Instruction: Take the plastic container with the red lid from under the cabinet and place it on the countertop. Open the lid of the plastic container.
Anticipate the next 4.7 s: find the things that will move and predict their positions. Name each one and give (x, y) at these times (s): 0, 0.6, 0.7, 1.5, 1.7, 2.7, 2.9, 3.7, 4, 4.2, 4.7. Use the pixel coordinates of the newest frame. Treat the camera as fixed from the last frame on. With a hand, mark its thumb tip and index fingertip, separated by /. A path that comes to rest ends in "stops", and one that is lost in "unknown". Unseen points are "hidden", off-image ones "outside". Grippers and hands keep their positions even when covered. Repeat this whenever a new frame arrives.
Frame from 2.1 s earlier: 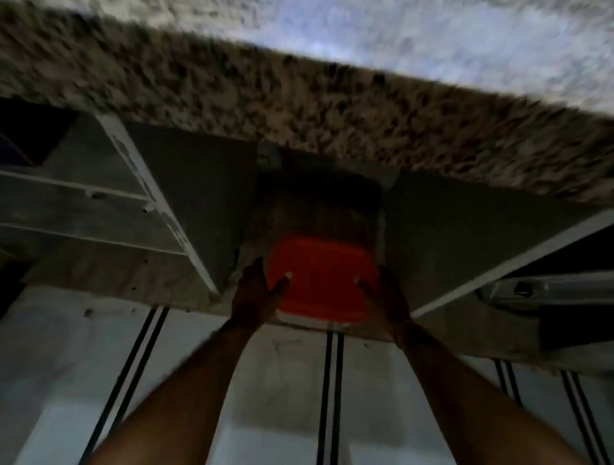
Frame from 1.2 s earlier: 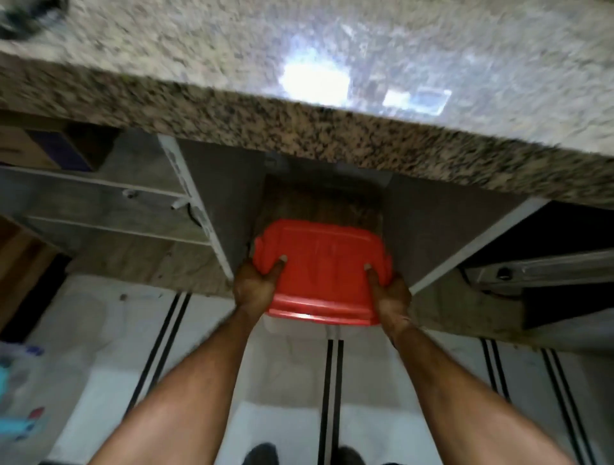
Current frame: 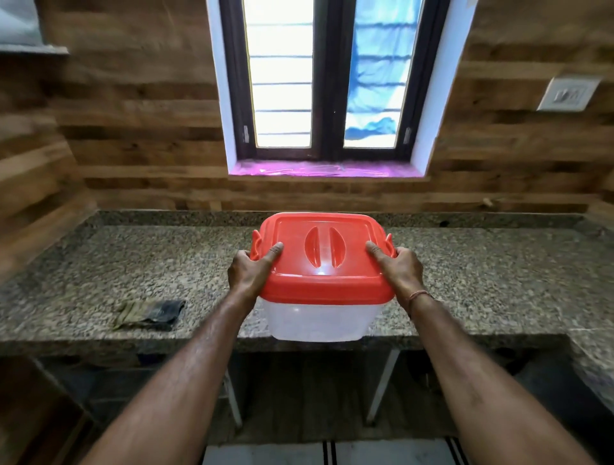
clear plastic container: (320, 307) (355, 271) (354, 271) (333, 252) stops
red plastic lid: (324, 255) (356, 232) (355, 233) (351, 232) (351, 234) (346, 229) (345, 229) (439, 214) (450, 242) (432, 262) (422, 278)
left hand: (282, 238)/(262, 254) (329, 220)/(310, 235) (327, 220)/(311, 235) (323, 220)/(297, 226) (319, 224)/(301, 226) (318, 217)/(302, 224) (313, 223)/(296, 226) (398, 217)/(370, 210) (400, 232)/(381, 216) stops
right hand: (366, 238)/(380, 250) (385, 223)/(393, 234) (385, 223)/(392, 233) (397, 219)/(393, 238) (405, 227)/(395, 240) (380, 220)/(391, 225) (378, 218)/(391, 220) (472, 214)/(482, 217) (479, 238)/(488, 239) (455, 258)/(464, 255) (450, 282)/(460, 280)

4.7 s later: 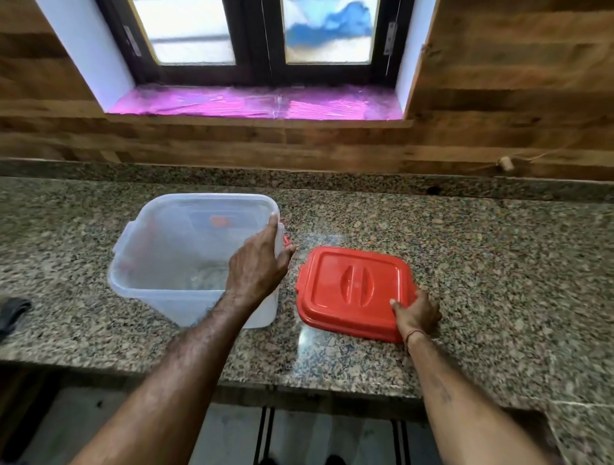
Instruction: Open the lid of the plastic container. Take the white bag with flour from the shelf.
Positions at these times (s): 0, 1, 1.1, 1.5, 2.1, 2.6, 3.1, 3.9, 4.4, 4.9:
red plastic lid: (356, 290) hidden hidden hidden hidden hidden hidden hidden hidden (259, 308)
white flour bag: hidden outside outside outside outside outside outside outside (55, 261) (32, 270)
left hand: (293, 244)/(271, 209) outside outside outside outside outside outside outside outside outside
right hand: (391, 304)/(411, 300) outside/(5, 93) outside outside outside outside outside outside/(10, 109) (66, 204)/(75, 201) outside

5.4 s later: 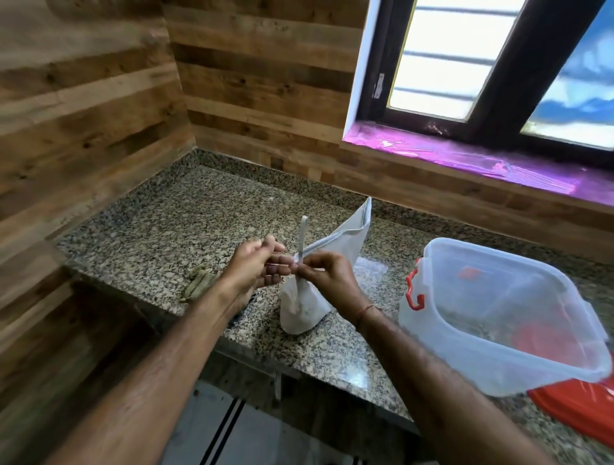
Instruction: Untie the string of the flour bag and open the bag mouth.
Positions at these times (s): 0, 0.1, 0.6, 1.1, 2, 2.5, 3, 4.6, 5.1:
white flour bag: (319, 278) (320, 277) (326, 278) (334, 273) (329, 279) (336, 277) (330, 279) (329, 294) (330, 302)
left hand: (277, 238)/(284, 252) (280, 269)/(281, 270) (300, 292)/(292, 298) (330, 257)/(324, 263) (344, 263)/(334, 258) (324, 274)/(302, 289) (326, 310)/(327, 323) (300, 323)/(275, 294) (288, 307)/(282, 299)
right hand: (291, 268)/(298, 273) (296, 263)/(302, 274) (322, 241)/(330, 249) (344, 221)/(352, 232) (348, 201)/(371, 197) (364, 220)/(368, 215) (358, 222)/(359, 217) unknown

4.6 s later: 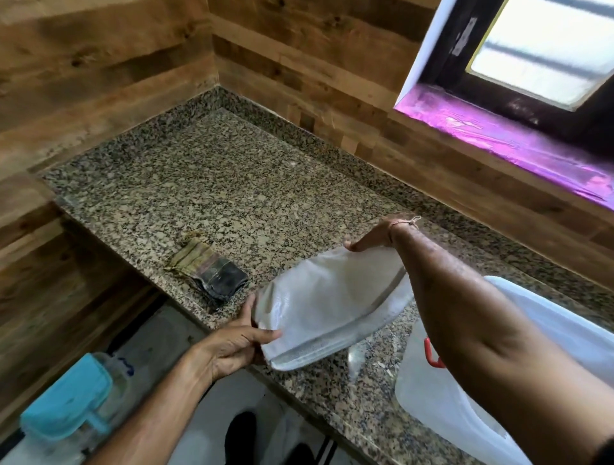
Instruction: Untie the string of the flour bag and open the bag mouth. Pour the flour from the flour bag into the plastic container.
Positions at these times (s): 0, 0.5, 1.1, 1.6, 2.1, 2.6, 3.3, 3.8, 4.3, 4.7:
white flour bag: (331, 302) (328, 304) (370, 222) (572, 278) (585, 313) (551, 319) (540, 326) (553, 337) (552, 336) (565, 353)
left hand: (283, 342)/(266, 290) (278, 309)/(275, 295) (302, 202)/(301, 193) (494, 236)/(488, 217) (533, 298)/(531, 270) (510, 324)/(523, 307) (483, 341)/(502, 330) (480, 351)/(509, 352) (476, 351)/(504, 353) (521, 340)/(452, 283)

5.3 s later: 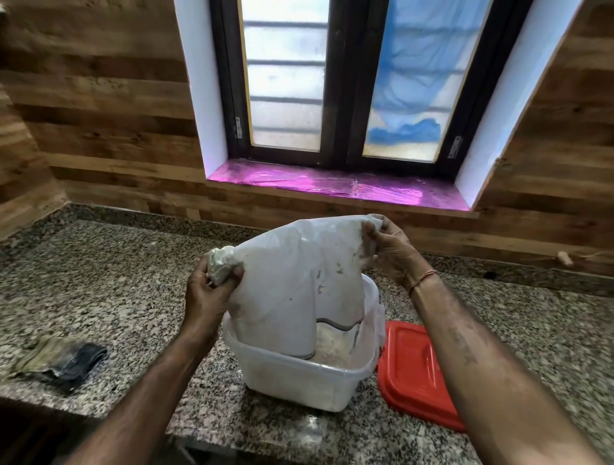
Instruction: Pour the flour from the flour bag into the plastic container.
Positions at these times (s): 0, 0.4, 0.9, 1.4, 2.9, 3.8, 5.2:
white flour bag: (297, 283) (302, 288) (301, 292) (298, 294) (282, 305) (289, 301) (287, 307)
left hand: (243, 265)/(233, 256) (247, 251)/(236, 252) (232, 257)/(230, 262) (229, 245)/(230, 253) (237, 246)/(236, 253) (263, 282)/(230, 244) (246, 256)/(231, 217)
right hand: (366, 224)/(364, 219) (367, 235)/(372, 231) (364, 231)/(369, 231) (369, 238)/(369, 235) (256, 252)/(264, 252) (264, 236)/(275, 242) (276, 254)/(286, 255)

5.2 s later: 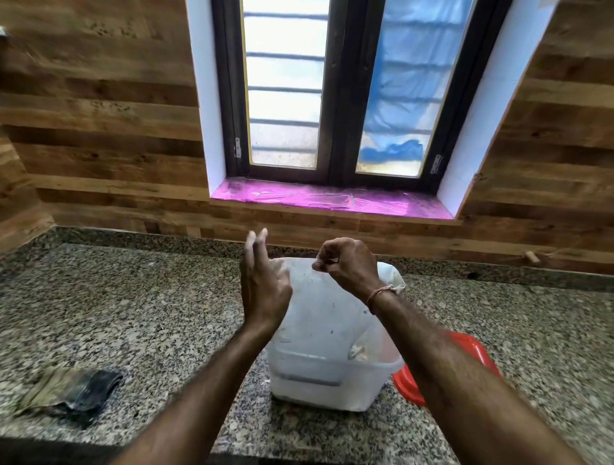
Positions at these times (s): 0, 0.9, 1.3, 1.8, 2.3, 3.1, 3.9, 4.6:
white flour bag: (324, 312) (326, 312) (325, 314) (321, 300) (321, 296) (322, 297) (325, 299) (326, 302)
left hand: (285, 267)/(271, 232) (311, 263)/(289, 225) (306, 266)/(303, 269) (290, 268)/(287, 271) (361, 243)/(335, 233) (344, 237)/(333, 240) (343, 239)/(333, 243) (343, 247)/(333, 250)
right hand: (311, 264)/(319, 264) (312, 258)/(318, 259) (312, 261)/(316, 259) (376, 256)/(375, 256) (376, 230)/(370, 228) (378, 214)/(361, 207) (388, 214)/(383, 197) (376, 233)/(376, 234)

